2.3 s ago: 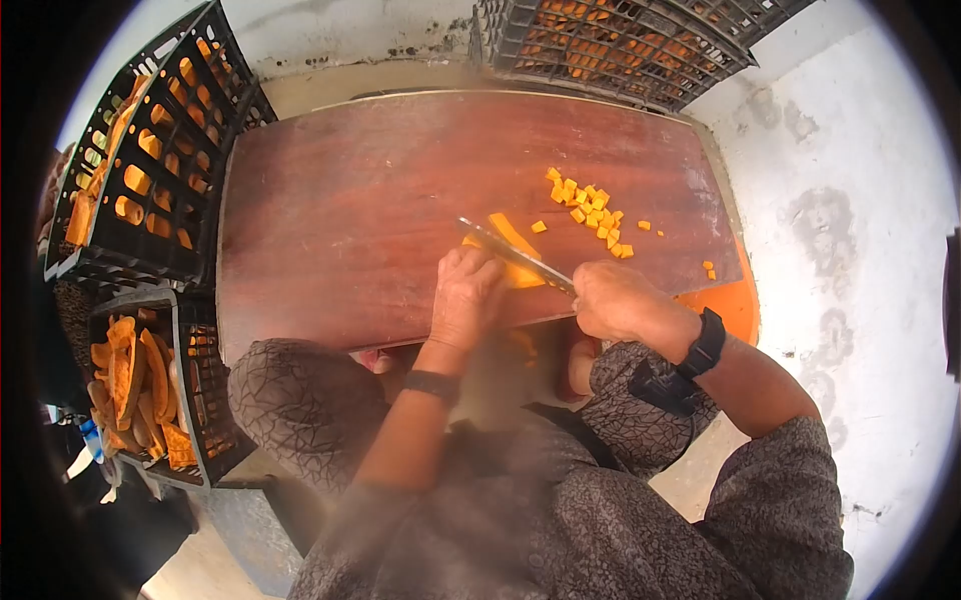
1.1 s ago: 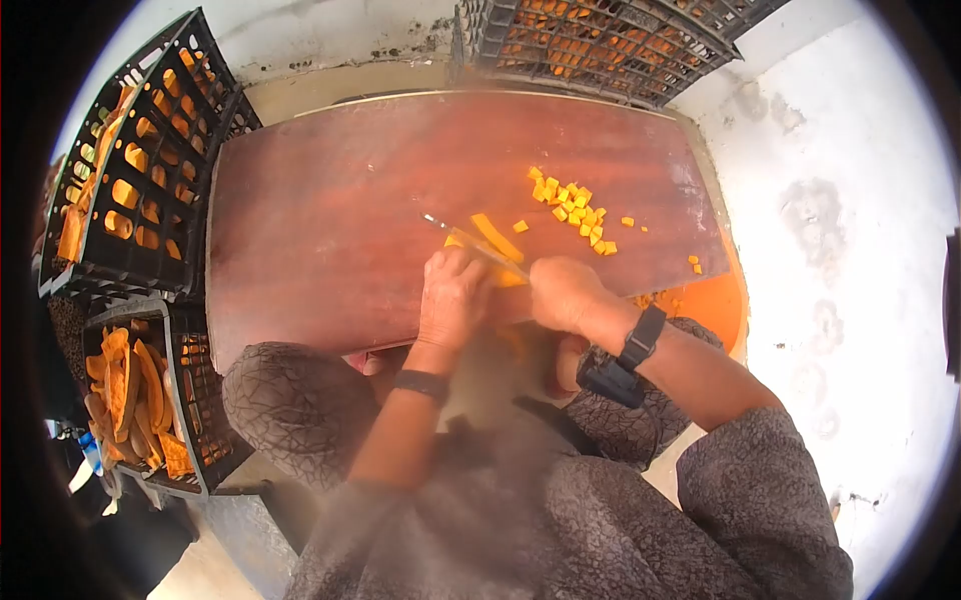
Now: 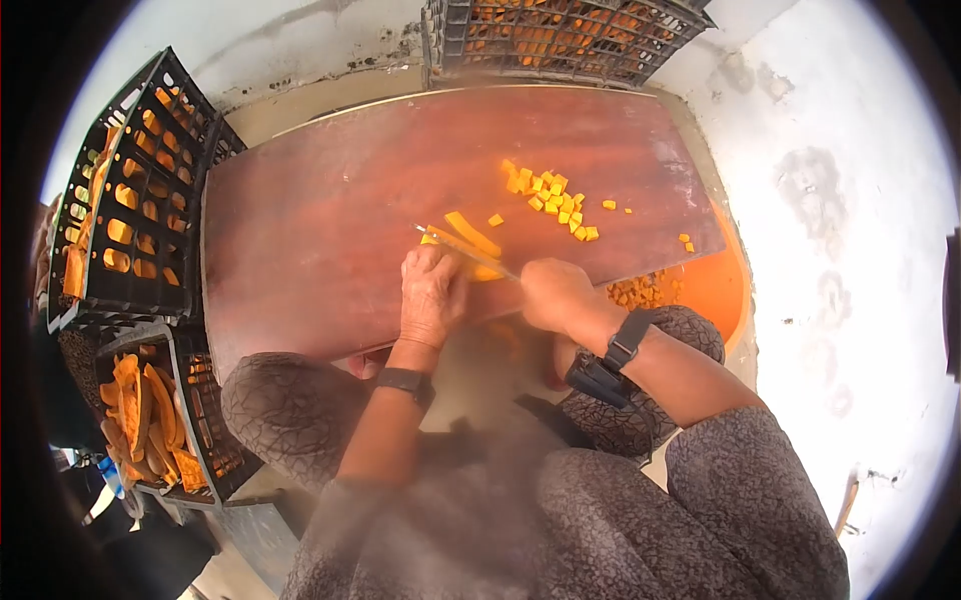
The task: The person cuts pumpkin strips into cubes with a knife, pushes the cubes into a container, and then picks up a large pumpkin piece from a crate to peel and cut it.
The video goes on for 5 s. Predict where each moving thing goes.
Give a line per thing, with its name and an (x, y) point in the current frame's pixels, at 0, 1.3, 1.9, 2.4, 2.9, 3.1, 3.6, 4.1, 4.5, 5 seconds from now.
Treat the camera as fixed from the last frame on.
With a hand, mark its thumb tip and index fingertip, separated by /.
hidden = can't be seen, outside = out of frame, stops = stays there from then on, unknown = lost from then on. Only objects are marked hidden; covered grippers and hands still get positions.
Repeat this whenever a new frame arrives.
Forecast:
steel cleaver knife: (466, 250) (437, 235) (434, 236) (449, 225) (460, 254) (467, 261) (471, 259) (476, 264) (471, 261) (453, 255)
right hand: (534, 303)/(531, 296) (504, 283)/(500, 278) (500, 282)/(495, 279) (502, 277)/(508, 274) (520, 308)/(535, 305) (525, 313)/(539, 310) (535, 307)/(550, 305) (541, 313)/(551, 312) (539, 310)/(547, 306) (529, 305)/(530, 298)

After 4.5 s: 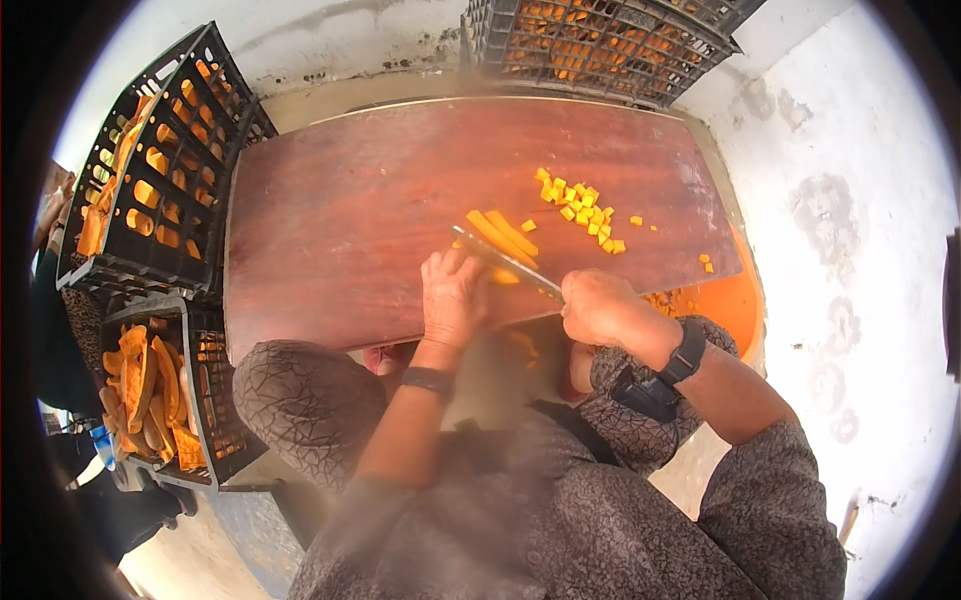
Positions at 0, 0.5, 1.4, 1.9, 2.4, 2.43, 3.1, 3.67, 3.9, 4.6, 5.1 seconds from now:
steel cleaver knife: (506, 259) (489, 253) (485, 250) (488, 247) (467, 241) (459, 236) (483, 250) (468, 242) (472, 241) (481, 228) (489, 252)
right hand: (569, 312)/(576, 309) (559, 307)/(560, 300) (549, 307)/(550, 303) (551, 304)/(549, 296) (534, 294)/(532, 289) (526, 290)/(524, 285) (552, 305)/(551, 299) (525, 294)/(531, 290) (534, 289)/(532, 286) (542, 282)/(540, 280) (542, 310)/(557, 307)

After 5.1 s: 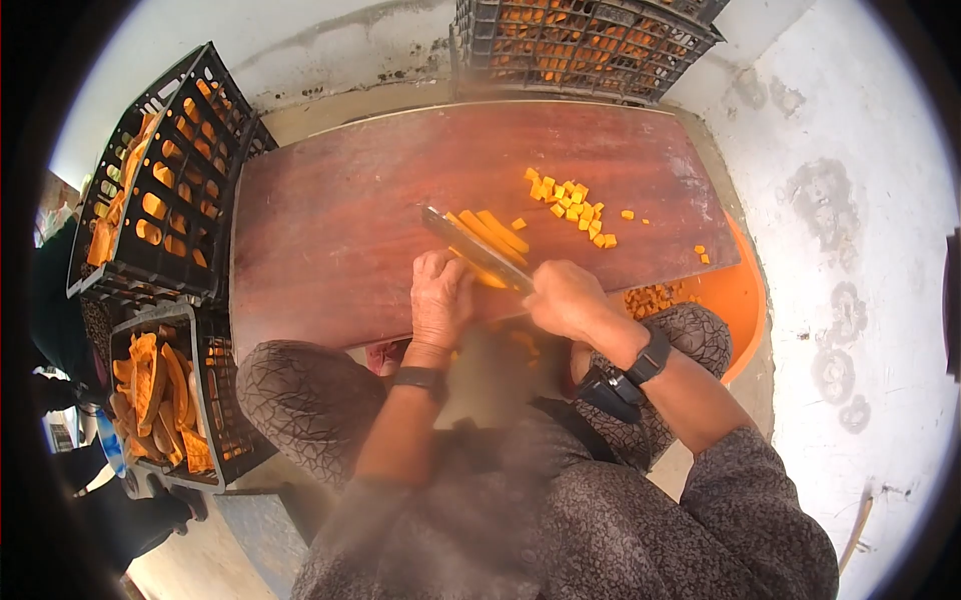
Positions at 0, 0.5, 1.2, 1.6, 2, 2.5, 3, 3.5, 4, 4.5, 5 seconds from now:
steel cleaver knife: (476, 249) (479, 258) (474, 257) (463, 252) (460, 247) (455, 243) (436, 238) (453, 247) (449, 242) (469, 241) (555, 204)
right hand: (530, 303)/(546, 300) (530, 312)/(546, 306) (542, 309)/(543, 306) (526, 305)/(528, 297) (521, 305)/(521, 301) (514, 300)/(513, 295) (494, 294)/(496, 288) (511, 301)/(512, 298) (511, 298)/(508, 296) (526, 297)/(524, 298) (567, 277)/(578, 295)

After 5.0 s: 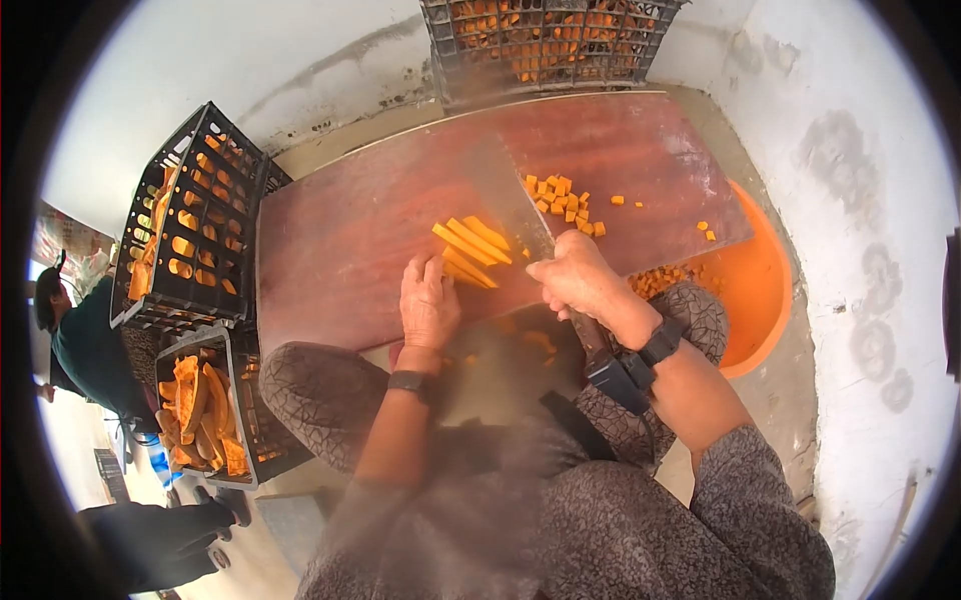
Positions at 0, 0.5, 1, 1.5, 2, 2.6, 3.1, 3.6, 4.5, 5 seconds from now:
steel cleaver knife: (510, 199) (466, 252) (468, 264) (430, 249) (421, 246) (423, 230) (521, 186) (526, 219) (515, 223) (510, 227)
curved pumpkin strip: (486, 232) (486, 232) (486, 232) (486, 232) (486, 232) (486, 232) (489, 233) (485, 234) (472, 247) (460, 247)
pumpkin strip: (478, 240) (478, 240) (478, 240) (478, 240) (478, 240) (478, 240) (480, 241) (474, 250) (460, 256) (420, 251)
pumpkin strip: (464, 244) (464, 244) (464, 244) (464, 244) (464, 244) (464, 244) (466, 245) (458, 252) (439, 258) (411, 261)
pumpkin strip: (470, 265) (470, 265) hidden hidden hidden hidden (472, 262) (463, 264) (446, 266) (411, 270)
tapered pumpkin piece: (463, 276) (462, 275) (465, 275) (468, 274) (462, 274) (461, 273) (471, 274) (463, 272) (446, 274) (410, 281)
left hand: (448, 280)/(441, 260) (447, 280)/(444, 267) (446, 279)/(446, 265) (445, 281)/(447, 269) (447, 281)/(446, 269) (454, 285)/(448, 270) (481, 287)/(488, 238) (481, 284)/(483, 239) (483, 277)/(479, 239) (442, 265)/(421, 241)
right hand: (532, 268)/(547, 284) (512, 302)/(528, 299) (514, 310)/(527, 305) (495, 292)/(498, 294) (480, 284)/(479, 283) (474, 275)/(481, 272) (541, 253)/(554, 267) (555, 280)/(562, 280) (550, 279)/(553, 279) (543, 276)/(554, 278)

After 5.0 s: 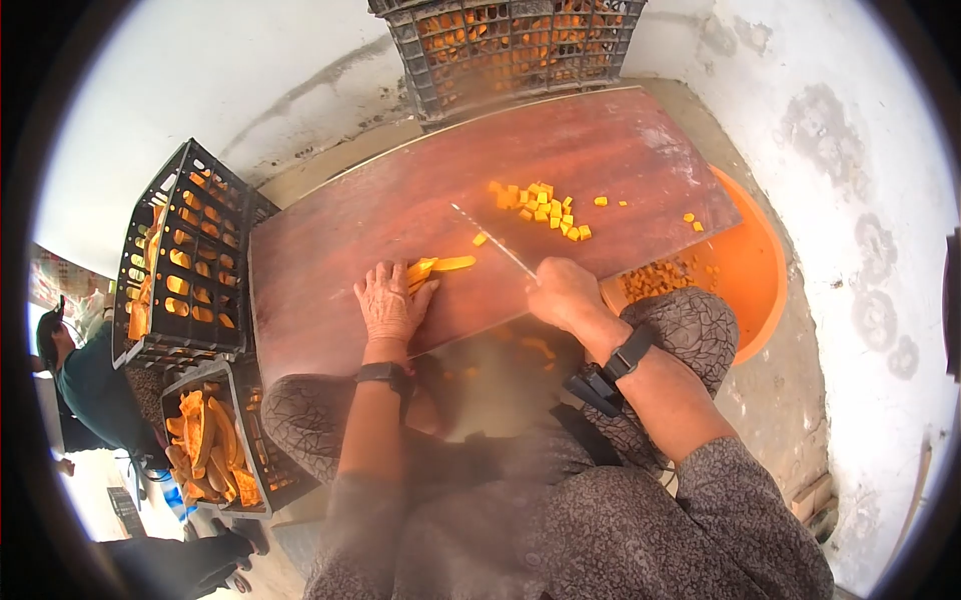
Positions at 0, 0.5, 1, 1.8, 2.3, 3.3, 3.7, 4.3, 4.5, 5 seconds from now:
steel cleaver knife: (494, 240) (489, 249) (500, 239) (504, 234) (492, 247) (460, 243) (483, 238) (478, 259) (466, 258) (475, 231)
curved pumpkin strip: (447, 264) (449, 264) (445, 264) (468, 273) (479, 275) (472, 281) stops
pumpkin strip: (408, 271) (385, 274) stops
pumpkin strip: (401, 282) (382, 291) stops
pumpkin strip: (402, 291) (383, 306) stops
left hand: (431, 284)/(408, 262) (445, 279)/(448, 256) (408, 276)/(404, 247) (468, 286)/(470, 274) (465, 293)/(471, 279) (460, 296)/(458, 285) (465, 296)/(464, 285) stops
right hand: (531, 286)/(543, 286) (523, 292)/(540, 304) (532, 285)/(542, 288) (533, 284)/(543, 290) (523, 297)/(541, 303) (498, 286)/(515, 291) (515, 291)/(531, 295) (518, 305)/(535, 312) (517, 305)/(525, 304) (502, 279)/(518, 294)

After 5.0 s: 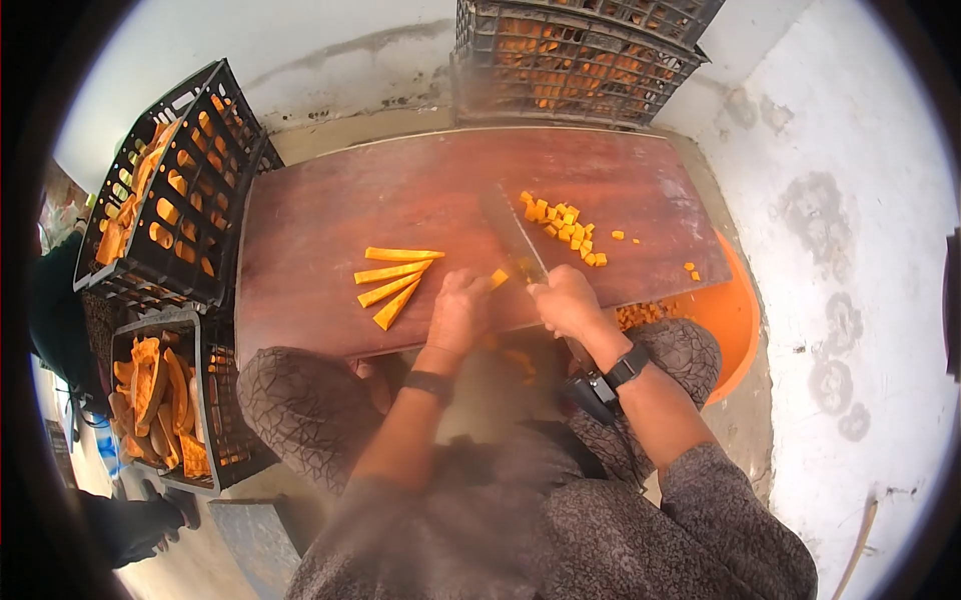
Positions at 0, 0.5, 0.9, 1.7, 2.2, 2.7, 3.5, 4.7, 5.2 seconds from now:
steel cleaver knife: (514, 234) (507, 258) (479, 259) (497, 259) (486, 254) (510, 230) (494, 254) (510, 258) (498, 258)
curved pumpkin strip: (493, 282) (495, 280) (489, 277) (495, 279) (489, 278) (519, 263) stops
tapered pumpkin piece: (396, 304) (396, 304) (396, 304) (396, 304) (396, 304) (396, 304) (418, 304) (487, 286) (486, 285)
left hand: (484, 294)/(492, 284) (488, 290)/(495, 283) (492, 295)/(502, 277) (483, 291)/(492, 281) (490, 295)/(494, 283) (465, 297)/(469, 286) (422, 307)/(418, 294) (486, 296)/(498, 273) (486, 302)/(501, 273)
right hand: (530, 286)/(541, 304) (536, 307)/(552, 318) (527, 314)/(530, 313) (531, 311)/(542, 315) (520, 301)/(537, 313) (525, 288)/(531, 297) (524, 303)/(537, 302) (537, 309)/(555, 316) (537, 307)/(547, 309)

